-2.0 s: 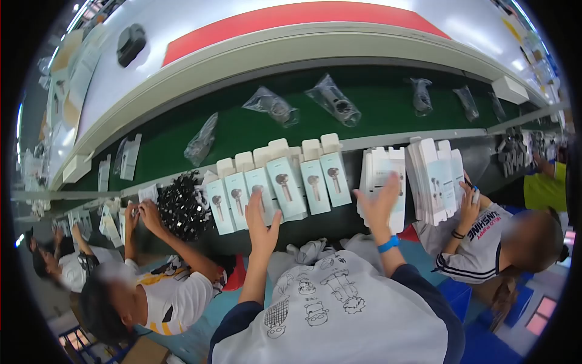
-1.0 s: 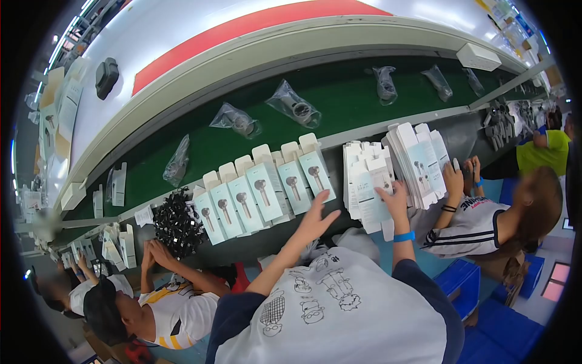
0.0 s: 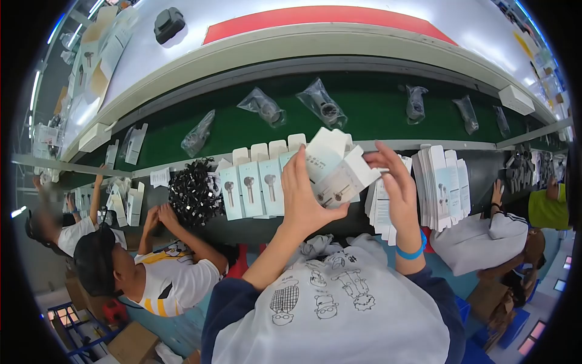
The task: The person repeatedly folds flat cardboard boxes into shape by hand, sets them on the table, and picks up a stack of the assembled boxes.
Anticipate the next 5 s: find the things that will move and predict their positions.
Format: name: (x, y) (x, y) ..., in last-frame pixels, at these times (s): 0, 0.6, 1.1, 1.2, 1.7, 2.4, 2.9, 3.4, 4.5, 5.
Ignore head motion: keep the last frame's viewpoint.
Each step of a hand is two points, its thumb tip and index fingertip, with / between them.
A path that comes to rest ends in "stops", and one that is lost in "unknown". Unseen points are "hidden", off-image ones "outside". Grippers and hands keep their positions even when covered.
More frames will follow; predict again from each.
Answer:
mint and white product box: (338, 170) (304, 174) (303, 178) (309, 181) (305, 207) (330, 177) (293, 160) stops
mint and white product box: hidden hidden hidden hidden hidden hidden (381, 179) (299, 179) (231, 197) (112, 205)
left hand: (341, 201)/(303, 146) (326, 201)/(276, 149) (325, 212)/(292, 157) (329, 209)/(289, 154) (327, 240)/(299, 200) (306, 215)/(273, 158) (284, 197)/(275, 177) (349, 214)/(311, 153) (331, 214)/(302, 166) (324, 247)/(297, 182)
right hand: (368, 187)/(370, 155) (332, 179)/(325, 162) (306, 232)/(320, 174) (317, 228)/(334, 165) (317, 203)/(317, 179) (339, 212)/(349, 165) (377, 199)/(401, 189) (346, 220)/(346, 201) (324, 206)/(348, 154) (322, 224)/(314, 205)

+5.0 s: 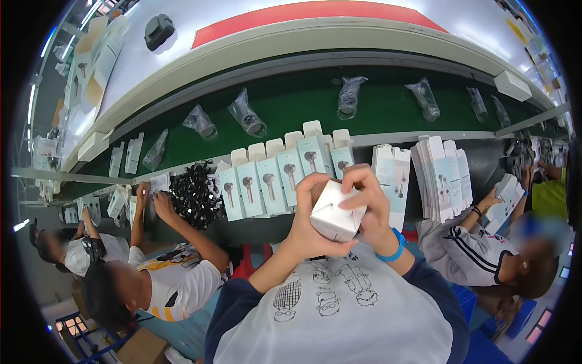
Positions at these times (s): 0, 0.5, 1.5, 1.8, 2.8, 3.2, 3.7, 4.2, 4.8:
mint and white product box: (338, 211) (360, 194) (339, 160) (343, 163) stops
mint and white product box: hidden hidden (393, 181) (395, 183) (335, 174) (325, 182) (348, 198) (352, 208) (360, 205)
left hand: (354, 239)/(326, 179) (354, 227)/(336, 164) (330, 184)/(320, 158) (330, 194)/(318, 169) (348, 198)/(316, 150) (342, 190)/(320, 158) (362, 214)/(345, 194) (361, 227)/(342, 192) (364, 236)/(341, 171)
right hand: (358, 215)/(345, 199) (350, 226)/(359, 175) (346, 190)/(346, 172) (368, 193)/(385, 173) (364, 176)/(360, 165) (334, 217)/(354, 165) (373, 188)/(366, 153) (361, 196)/(360, 184) (359, 237)/(362, 180)

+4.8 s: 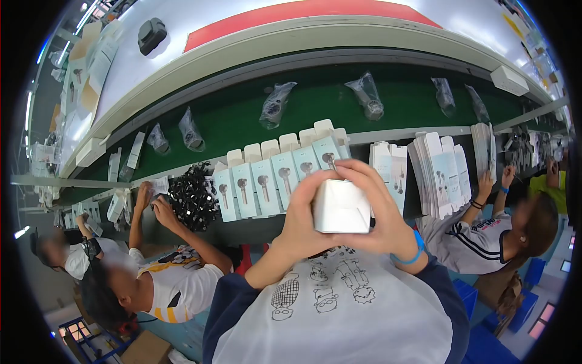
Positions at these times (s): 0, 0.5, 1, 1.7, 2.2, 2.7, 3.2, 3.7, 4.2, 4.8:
mint and white product box: (342, 206) (354, 153) (355, 159) (248, 186) (238, 188) (251, 190) stops
mint and white product box: hidden hidden (394, 178) (394, 178) (399, 180) (345, 167) (325, 172) (352, 186) (365, 216) (364, 187)
left hand: (352, 238)/(322, 170) (301, 182)/(280, 157) (248, 192)/(226, 183) (225, 195)/(218, 195) (232, 180)/(212, 177) (353, 191)/(314, 142) (344, 188)/(306, 153) (354, 204)/(345, 174) (373, 242)/(355, 177) (335, 221)/(302, 187)
right hand: (342, 239)/(343, 179) (364, 182)/(365, 165) (357, 185)/(367, 163) (254, 215)/(261, 184) (399, 188)/(417, 184) (376, 185)/(376, 165) (336, 194)/(357, 151) (363, 187)/(363, 149) (386, 225)/(368, 209) (366, 211)/(373, 175)

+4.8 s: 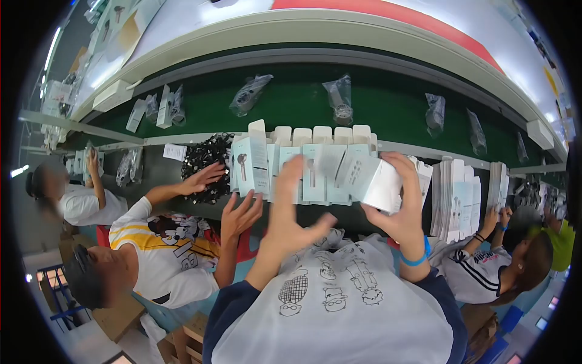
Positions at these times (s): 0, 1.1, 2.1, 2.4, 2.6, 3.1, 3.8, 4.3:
mint and white product box: (309, 159) (309, 159) (309, 159) (309, 159) (309, 159) (357, 178) (318, 170) (268, 157)
mint and white product box: (340, 157) (340, 157) (359, 165) (360, 163) (369, 166) (376, 172) (339, 164) (289, 150)
mint and white product box: (364, 177) (307, 168) (307, 168) (307, 168) (307, 168) (323, 185) (298, 176) (262, 171)
stack of assembled mint boxes: (313, 171) (313, 171) (325, 170) (327, 176) (330, 185) (331, 189) (308, 179) (268, 178)
left hand: (324, 211)/(293, 160) (313, 226)/(315, 219) (244, 185)/(253, 176) (271, 178)/(264, 167) (276, 185)/(266, 174) (279, 190)/(270, 179) (254, 182)/(251, 170) (205, 171)/(206, 161)
right hand: (362, 206)/(375, 163) (379, 171)/(392, 162) (372, 161)/(381, 152) (374, 163)/(374, 153) (377, 167)/(375, 157) (377, 168)/(374, 158) (353, 164)/(350, 156) (304, 150)/(302, 146)

